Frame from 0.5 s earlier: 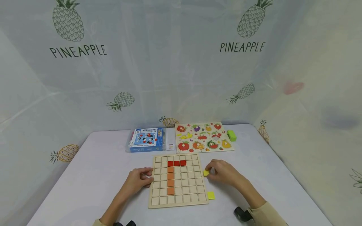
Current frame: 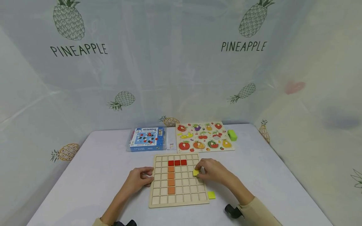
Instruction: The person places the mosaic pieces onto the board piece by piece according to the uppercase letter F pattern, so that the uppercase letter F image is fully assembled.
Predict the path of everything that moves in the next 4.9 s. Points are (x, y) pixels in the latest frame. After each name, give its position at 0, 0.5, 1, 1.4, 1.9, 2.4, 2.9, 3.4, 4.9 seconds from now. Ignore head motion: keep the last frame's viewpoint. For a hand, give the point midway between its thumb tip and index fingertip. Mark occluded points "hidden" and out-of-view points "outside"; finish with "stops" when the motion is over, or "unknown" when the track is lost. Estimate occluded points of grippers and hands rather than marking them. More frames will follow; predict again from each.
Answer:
yellow square tile: (196, 173) (184, 175) (178, 175) stops
yellow square tile: (212, 195) (212, 195) (212, 195) (212, 195) (212, 195) (212, 195) (212, 195) (212, 194) (188, 175)
right hand: (197, 177) (185, 178) (180, 179) (181, 178) (204, 188) (214, 198) (215, 199) (215, 198) (191, 179)

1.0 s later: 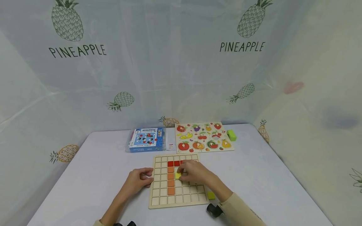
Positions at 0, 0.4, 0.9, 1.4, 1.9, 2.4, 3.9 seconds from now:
yellow square tile: (212, 195) (212, 195) (212, 195) (212, 195) (211, 195) (211, 195) (188, 176)
right hand: (179, 179) (180, 178) (204, 188) (213, 198) (214, 199) (214, 198) (190, 179)

